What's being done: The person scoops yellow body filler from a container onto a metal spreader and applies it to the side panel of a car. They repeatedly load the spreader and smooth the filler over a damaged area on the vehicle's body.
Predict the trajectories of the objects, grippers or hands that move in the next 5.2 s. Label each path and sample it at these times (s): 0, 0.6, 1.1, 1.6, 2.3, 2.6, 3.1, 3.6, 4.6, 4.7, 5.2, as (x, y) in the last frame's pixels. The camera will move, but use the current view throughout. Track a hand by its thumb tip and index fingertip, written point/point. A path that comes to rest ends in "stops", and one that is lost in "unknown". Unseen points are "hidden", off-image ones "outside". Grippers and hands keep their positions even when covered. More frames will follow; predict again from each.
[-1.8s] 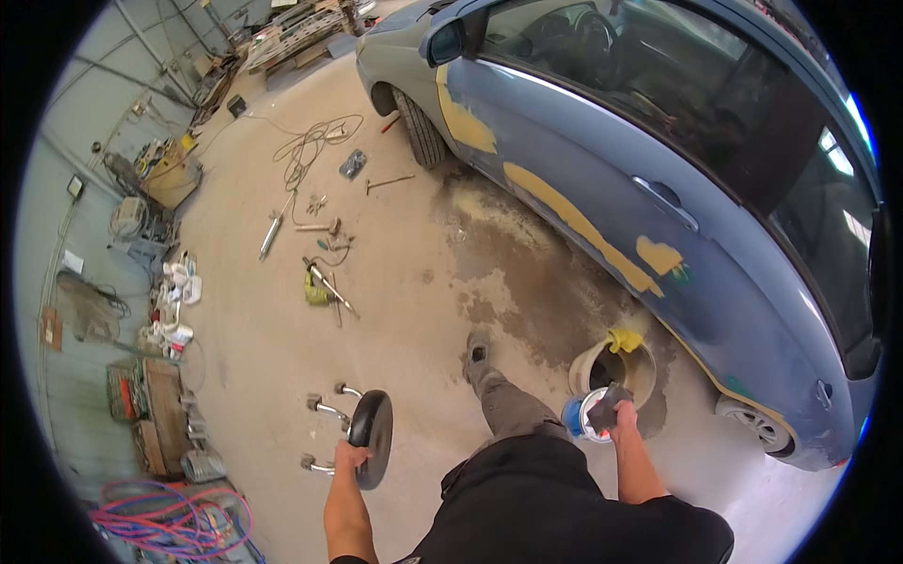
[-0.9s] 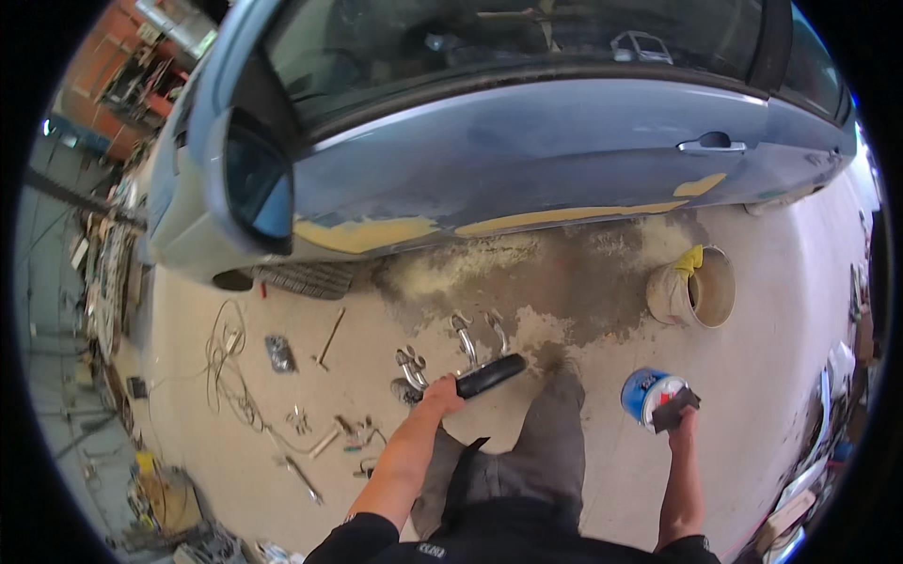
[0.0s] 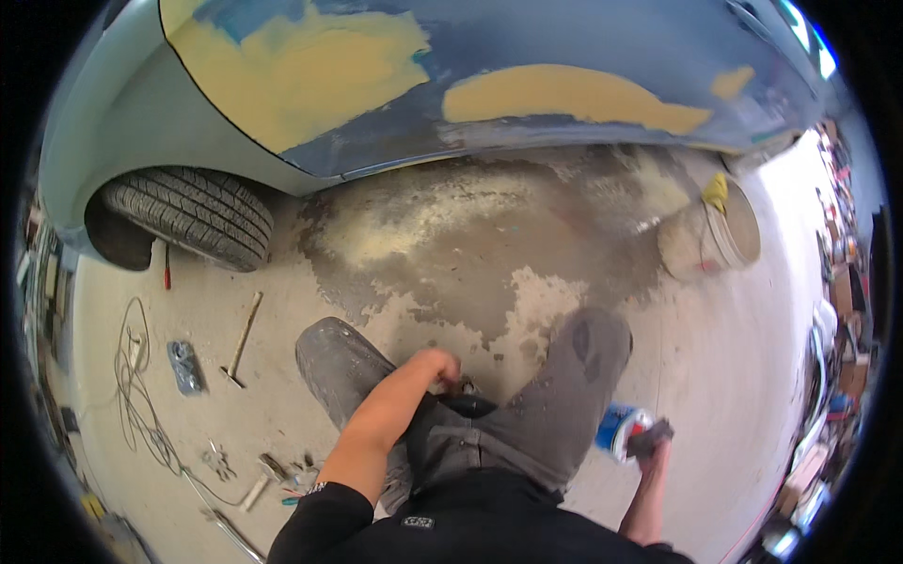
black rolling stool: (466, 405) (520, 417) stops
blue can of body filler: (621, 433) (609, 421) (621, 409) (648, 359) (585, 385) (593, 388) stops
round white can lid: (634, 436) (629, 429) (642, 411) (667, 362) (615, 383) (636, 393) stops
red hardener tube: hidden hidden hidden (665, 352) (602, 373) (611, 386) stops
shiny metal spreader: (649, 439) (637, 412) (647, 406) (668, 365) (602, 384) (610, 414) (653, 370) (652, 349) (639, 340) (635, 342) (620, 353)
dark metal spreader: hidden hidden hidden hidden hidden hidden (659, 376) (675, 406) (666, 385) (667, 388) (635, 368)
left hand: (447, 396)/(444, 389) (357, 232)/(347, 233) (500, 279)/(493, 281) (618, 275)/(610, 270) (610, 279)/(602, 271) (602, 269)/(594, 264) (643, 363)/(641, 352) (645, 361)/(644, 358) (625, 337)/(635, 331) (632, 341)/(636, 333) (610, 366)/(608, 379)
right hand: (657, 440)/(651, 425) (648, 409)/(640, 406) (657, 405)/(651, 410) (676, 365)/(672, 362) (609, 386)/(607, 386) (623, 415)/(615, 414) (653, 380)/(652, 375) (674, 410)/(668, 407) (663, 400)/(673, 394) (665, 398)/(668, 392) (645, 368)/(642, 359)

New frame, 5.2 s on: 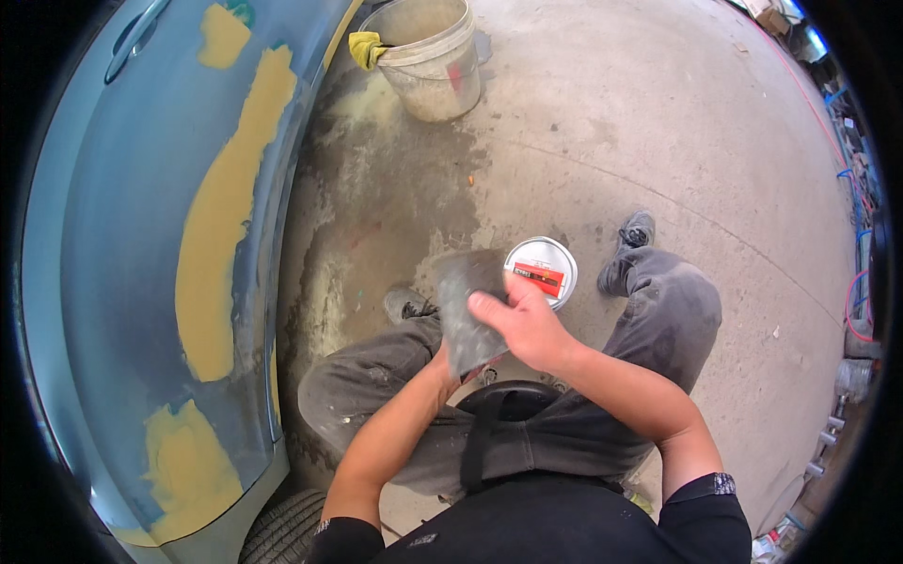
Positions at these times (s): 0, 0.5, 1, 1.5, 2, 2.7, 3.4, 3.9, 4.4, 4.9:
shiny metal spreader: (462, 299) (467, 327) (443, 319) (459, 280) (437, 317) (441, 259) (448, 254) (416, 259) (331, 338) (261, 408)
dark metal spreader: (471, 310) (537, 271) (510, 319) (445, 343) (493, 277) (527, 213) (467, 272) (518, 233) (528, 235) (380, 404)
left hand: (484, 302)/(501, 307) (449, 284)/(458, 331) (465, 299)/(460, 334) (472, 300)/(495, 295) (475, 309)/(489, 323) (444, 278)/(440, 272) (441, 299)/(444, 274) (397, 305)/(404, 282) (296, 420)/(292, 428) (249, 431)/(254, 415)
right hand: (476, 297)/(469, 288) (540, 246)/(526, 246) (511, 299)/(504, 299) (453, 325)/(457, 322) (495, 264)/(488, 266) (545, 235)/(523, 224) (505, 294)/(506, 276) (529, 260)/(542, 267) (543, 254)/(562, 271) (404, 416)/(408, 405)

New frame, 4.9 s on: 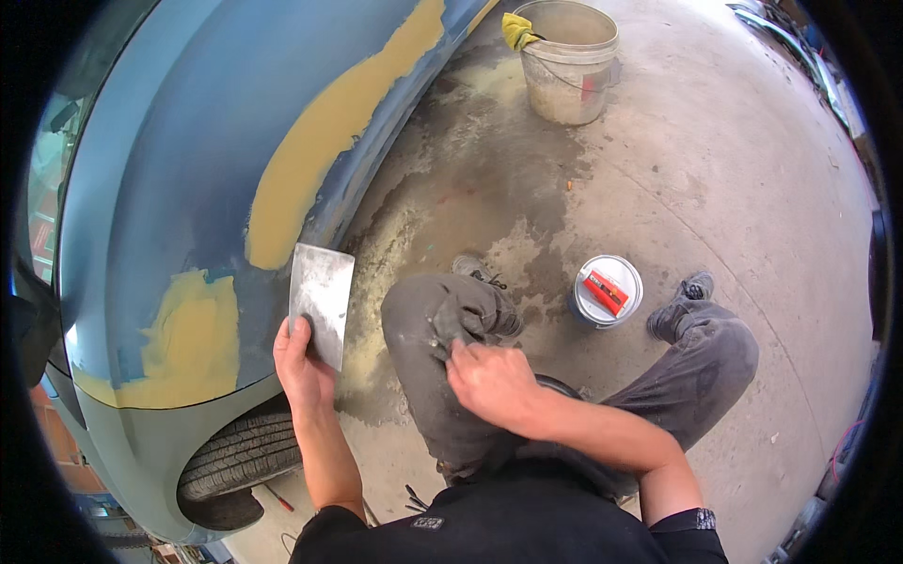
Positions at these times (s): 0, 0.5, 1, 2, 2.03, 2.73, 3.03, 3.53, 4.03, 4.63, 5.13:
round white can lid: (608, 289) (608, 289) (606, 289) (606, 290) (605, 290) (565, 251) (560, 246) (557, 238) (565, 236) (568, 233) (570, 228)
red hardener tube: (605, 292) (605, 292) (605, 292) (605, 291) (605, 289) (569, 251) (561, 244) (560, 235) (568, 231) (571, 228) (573, 225)
shiny metal spreader: (320, 303) (380, 241) (559, 333) (578, 332) (576, 329) (516, 297) stops
dark metal spreader: (443, 343) (563, 259) (695, 220) (717, 242) (718, 243) (643, 282) (669, 303) (610, 286) (607, 303) (596, 305) (592, 301)
left hand: (298, 321)/(308, 308) (357, 256)/(354, 231) (570, 296)/(557, 295) (577, 297)/(565, 294) (577, 296)/(568, 297) (530, 269)/(530, 273) (527, 263)/(527, 266) (526, 262)/(526, 266) (529, 261)/(531, 267) stops
right hand: (462, 363)/(469, 353) (575, 267)/(583, 283) (704, 233)/(692, 236) (710, 268)/(719, 248) (710, 270)/(722, 249) (655, 289)/(658, 288) (677, 297)/(680, 297) (619, 292)/(616, 285) (611, 304)/(612, 305) (605, 304)/(600, 301) (601, 302)/(600, 300)

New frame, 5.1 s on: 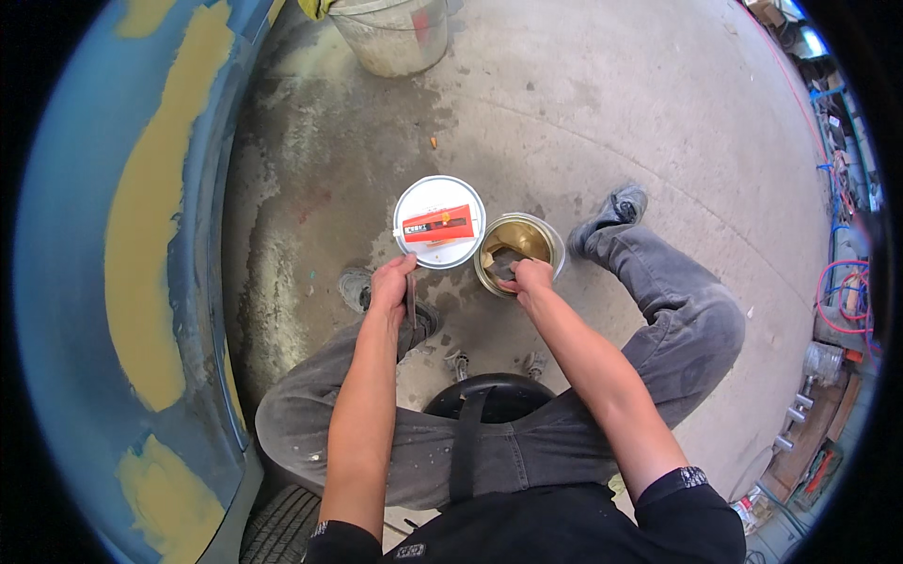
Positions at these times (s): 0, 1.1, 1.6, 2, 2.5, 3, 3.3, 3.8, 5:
round white can lid: (439, 221) (471, 284) (519, 289) (506, 344) stops
red hardener tube: (437, 226) (474, 277) (515, 285) (510, 323) stops
shiny metal spreader: (411, 299) (445, 295) (481, 295) (456, 263) (462, 229) (406, 274) (396, 263) (393, 256) (437, 270)
dark metal spreader: (504, 265) (598, 220) (616, 224) (635, 224) (610, 299) (523, 245) (491, 221) (491, 186) (545, 228)
left hand: (412, 255)/(419, 256) (447, 259)/(447, 259) (479, 266)/(470, 268) (449, 245)/(450, 253) (430, 242)/(450, 219) (372, 269)/(397, 233) (368, 272)/(388, 227) (366, 284)/(382, 232) (383, 301)/(400, 253)
right hand: (515, 263)/(512, 259) (618, 234)/(613, 227) (640, 241)/(631, 231) (664, 251)/(655, 222) (708, 315)/(702, 298) (613, 247)/(585, 227) (549, 251)/(501, 218) (555, 226)/(509, 179) (524, 270)/(514, 244)

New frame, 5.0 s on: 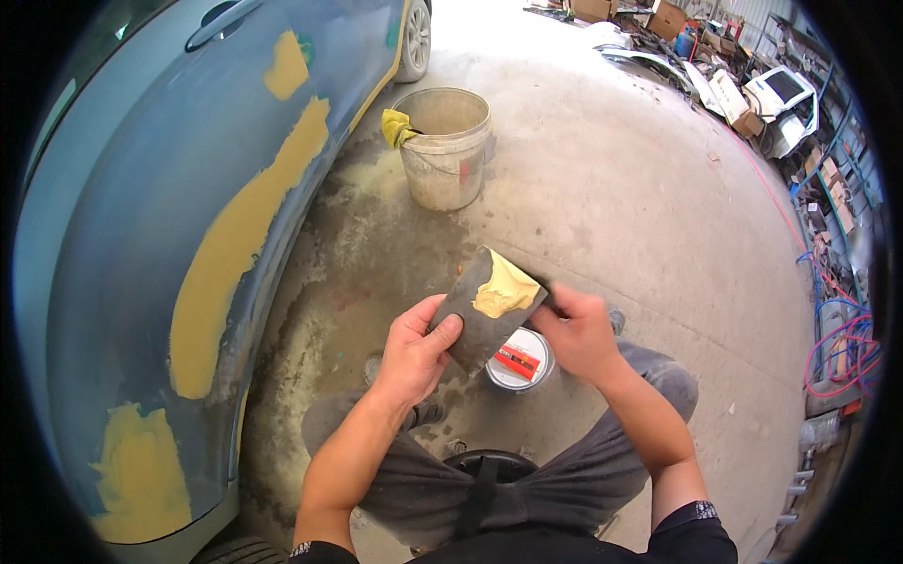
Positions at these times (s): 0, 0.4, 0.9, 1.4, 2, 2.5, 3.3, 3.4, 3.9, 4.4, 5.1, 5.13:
shiny metal spreader: (487, 306) (469, 297) (481, 307) (483, 307) (521, 359) (471, 307) (439, 288) (445, 297) (503, 333) (480, 323) (443, 318) (444, 319)
dark metal spreader: (542, 289) (537, 302) (540, 286) (552, 271) (544, 274) (554, 324) (540, 312) (563, 313) (572, 343) (543, 279) (445, 264) (446, 264)
left hand: (457, 318)/(467, 297) (444, 305)/(453, 286) (457, 315)/(466, 295) (456, 315)/(464, 295) (490, 355)/(507, 336) (446, 320)/(461, 297) (420, 303)/(429, 280) (426, 308)/(437, 284) (475, 335)/(488, 315) (452, 332)/(476, 332) (423, 322)/(443, 330) (423, 322)/(444, 330)
right hand: (530, 310)/(526, 298) (543, 312)/(532, 298) (548, 307)/(536, 297) (566, 290)/(552, 284) (545, 272)/(527, 267) (535, 308)/(511, 298) (560, 299)/(554, 292) (575, 289)/(558, 279) (551, 322)/(516, 290) (562, 277)/(559, 273) (504, 359)/(512, 340) (505, 364)/(513, 345)

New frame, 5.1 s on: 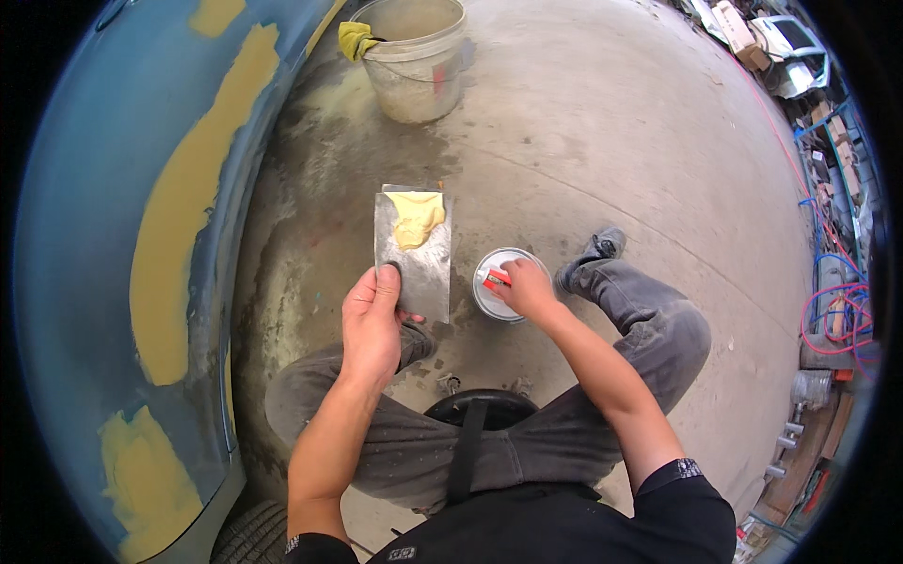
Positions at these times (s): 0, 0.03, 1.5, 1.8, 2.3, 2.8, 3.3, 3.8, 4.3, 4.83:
red hardener tube: (498, 279) (497, 280) (501, 302) (522, 296) stops
shiny metal spreader: (412, 257) (414, 257) (438, 264) (502, 281) (482, 294) (485, 325) (499, 328) (491, 322) (499, 329) (497, 327)
dark metal spreader: (409, 189) (410, 188) (429, 200) (515, 220) (615, 233) (606, 248) (600, 251) (597, 253) (543, 282) (542, 284)
left hand: (387, 265)/(414, 270) (388, 264)/(414, 271) (411, 275)/(433, 282) (471, 286)/(490, 294) (465, 286)/(472, 278) (465, 299)/(463, 302) (476, 300)/(472, 304) (470, 300)/(469, 303) (479, 303)/(467, 291) (476, 299)/(466, 291)
right hand: (494, 287)/(502, 265) (496, 292)/(503, 270) (492, 276)/(501, 262) (548, 227)/(494, 235) (627, 220)/(620, 218) (622, 233)/(616, 231) (607, 250)/(609, 238) (595, 251)/(598, 241) (541, 277)/(541, 275) (543, 277)/(543, 275)

